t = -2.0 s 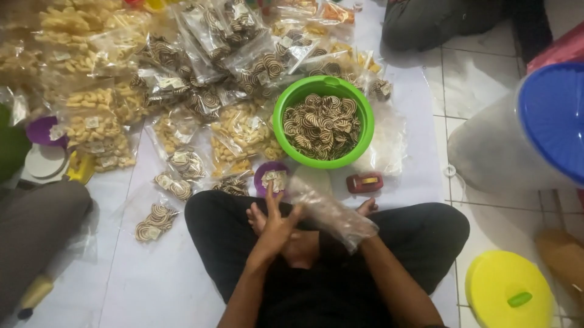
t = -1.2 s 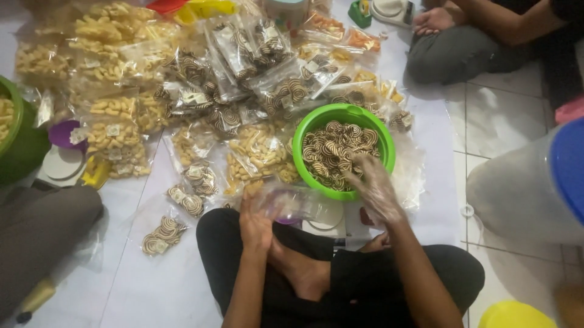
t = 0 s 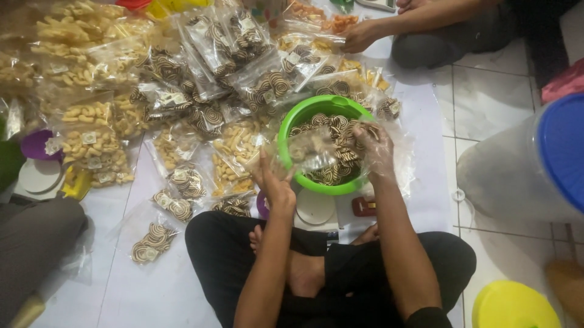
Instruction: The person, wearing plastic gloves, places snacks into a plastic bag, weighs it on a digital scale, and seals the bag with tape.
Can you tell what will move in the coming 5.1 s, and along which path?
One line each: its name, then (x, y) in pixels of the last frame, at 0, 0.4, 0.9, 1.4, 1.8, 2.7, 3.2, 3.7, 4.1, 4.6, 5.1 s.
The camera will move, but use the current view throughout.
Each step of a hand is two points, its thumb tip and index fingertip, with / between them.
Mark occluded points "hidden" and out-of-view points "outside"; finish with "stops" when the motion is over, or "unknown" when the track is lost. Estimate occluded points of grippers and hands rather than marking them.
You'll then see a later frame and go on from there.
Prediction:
handful of spiral crackers: (363, 133) (329, 137) (304, 152) (286, 156) (285, 159) (286, 159) (293, 159) (291, 159) (290, 159) (289, 157) (297, 157)
handful of spiral crackers: hidden hidden hidden hidden hidden (371, 120) (318, 133) hidden hidden hidden hidden
left hand: (261, 150)/(258, 159) (279, 144)/(270, 154) (282, 146)/(287, 142) (265, 149)/(277, 145) (265, 151)/(277, 149) (271, 150)/(270, 152) (276, 147)/(280, 148) (266, 150)/(278, 146) (266, 151)/(280, 148) (266, 150)/(276, 147) (276, 146)/(280, 149)
right hand: (353, 129)/(361, 123) (321, 132)/(324, 122) (323, 137)/(312, 133) (346, 128)/(350, 116) (321, 168)/(324, 144) (357, 127)/(364, 111) (311, 137)/(300, 125) (344, 125)/(345, 115) (309, 175)/(309, 148) (332, 156)/(331, 147) (334, 134)/(330, 126)

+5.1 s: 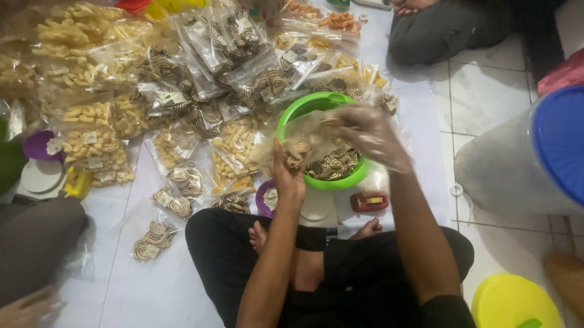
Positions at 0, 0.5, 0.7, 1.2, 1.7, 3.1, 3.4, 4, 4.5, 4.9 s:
clear plastic snack bag: (303, 143) (304, 145) (312, 157) (304, 160) (284, 169) (282, 190) (277, 191) (256, 191) (262, 183) (268, 187)
handful of spiral crackers: (295, 152) (300, 151) (311, 165) (296, 166) (274, 176) (273, 192) (270, 195) (249, 195) (256, 189) (261, 192)
left hand: (274, 142)/(279, 145) (275, 147)/(299, 155) (285, 157)/(304, 156) (279, 162)/(298, 161) (271, 171)/(278, 164) (270, 192)/(276, 183) (268, 189)/(272, 178) (237, 189)/(249, 179) (242, 182)/(259, 175) (250, 189)/(262, 182)
right hand: (330, 127)/(327, 120) (322, 123)/(307, 115) (324, 127)/(308, 125) (317, 149)/(302, 143) (301, 152)/(290, 147) (300, 181)/(292, 182) (286, 185)/(275, 184) (307, 152)/(296, 144) (276, 204)/(277, 200) (282, 204)/(283, 203)

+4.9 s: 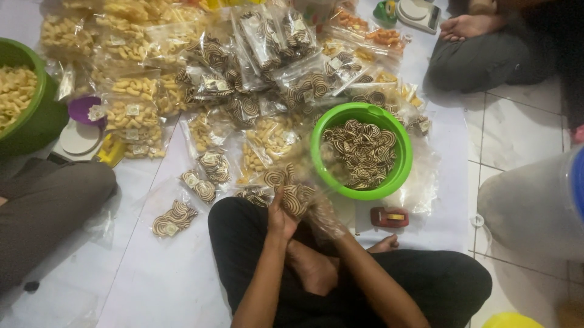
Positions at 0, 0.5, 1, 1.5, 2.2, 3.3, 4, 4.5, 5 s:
clear plastic snack bag: (297, 185) (306, 185) (320, 192) (323, 200) (321, 199) (320, 194) (321, 197) (322, 196) (309, 188)
handful of spiral crackers: (290, 190) (297, 191) (311, 195) (314, 200) (313, 201) (311, 198) (312, 201) (314, 200) (304, 196)
left hand: (281, 184)/(292, 180) (288, 184)/(300, 179) (303, 190)/(306, 183) (323, 198)/(326, 190) (319, 193)/(323, 191) (301, 184)/(309, 181) (298, 184)/(310, 181) (305, 190)/(312, 184) (288, 182)/(305, 179)
right hand: (304, 205)/(306, 204) (388, 172)/(379, 159) (355, 180)/(342, 178) (349, 210)/(344, 214) (348, 215)/(336, 216) (346, 193)/(334, 178) (358, 190)/(341, 175) (355, 187)/(342, 169) (403, 171)/(393, 158)

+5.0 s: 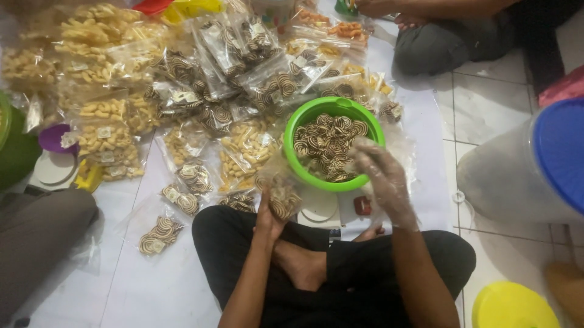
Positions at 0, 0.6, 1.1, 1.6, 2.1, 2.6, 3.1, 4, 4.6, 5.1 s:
clear plastic snack bag: (285, 187) (281, 186) (314, 172) (323, 166) (331, 162) (337, 161) (333, 182) (371, 198) (370, 210) (348, 217)
small paper label: hidden hidden (306, 183) (308, 178) (321, 178) (329, 176) hidden hidden hidden hidden
handful of spiral crackers: (281, 195) (279, 197) (306, 186) (311, 184) (322, 180) (332, 178) (335, 195) (371, 204) (369, 216) (347, 223)
left hand: (263, 184)/(281, 179) (267, 182)/(280, 179) (308, 190)/(311, 180) (301, 182)/(311, 172) (305, 178)/(308, 168) (298, 173)/(305, 169) (318, 194)/(314, 179) (317, 234)/(297, 223) (319, 245)/(297, 206) (318, 245)/(298, 205)
right hand: (357, 158)/(349, 147) (348, 215)/(347, 210) (331, 180)/(330, 170) (350, 168)/(344, 164) (355, 165)/(351, 161) (367, 151)/(359, 151) (346, 177)/(343, 175) (379, 186)/(374, 186) (378, 201)/(372, 199) (361, 211)/(365, 199)

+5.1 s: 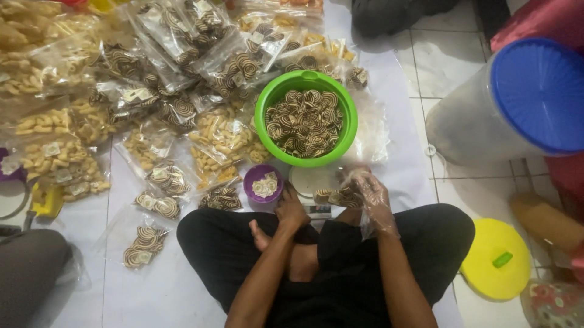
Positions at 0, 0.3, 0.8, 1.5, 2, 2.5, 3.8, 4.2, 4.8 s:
clear plastic snack bag: (338, 190) (343, 188) (342, 185) (347, 187) (344, 187) (342, 186) (310, 170) (328, 187) (347, 181)
handful of spiral crackers: (337, 196) (342, 195) (342, 191) (346, 194) (343, 194) (341, 193) (308, 175) (328, 193) (345, 185)
left hand: (310, 220)/(286, 182) (302, 219)/(286, 182) (302, 230)/(296, 224) (314, 226)/(318, 208) (311, 224)/(317, 208) (310, 221)/(306, 212) (283, 174)/(289, 174) (308, 177)/(304, 169) (321, 225)/(321, 211)
right hand: (350, 182)/(354, 171) (354, 179)/(356, 170) (358, 191)/(362, 170) (361, 174)/(360, 171) (356, 172)/(356, 171) (351, 174)/(351, 173) (324, 200)/(330, 182) (335, 179)/(337, 174) (366, 187)/(372, 178)

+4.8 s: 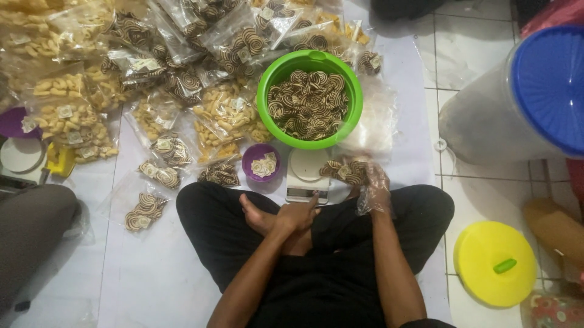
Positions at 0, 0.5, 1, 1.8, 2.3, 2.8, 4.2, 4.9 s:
left hand: (318, 210)/(319, 197) (316, 209)/(316, 194) (316, 209)/(317, 195) (318, 209)/(318, 197) (317, 210)/(318, 197) (313, 188)/(310, 162) (297, 200)/(295, 192) (311, 208)/(317, 194)
right hand: (364, 172)/(371, 163) (367, 161)/(373, 163) (363, 174)/(373, 166) (365, 162)/(370, 164) (367, 160)/(374, 163) (368, 166)/(372, 164) (368, 158)/(373, 160) (362, 156)/(366, 157)

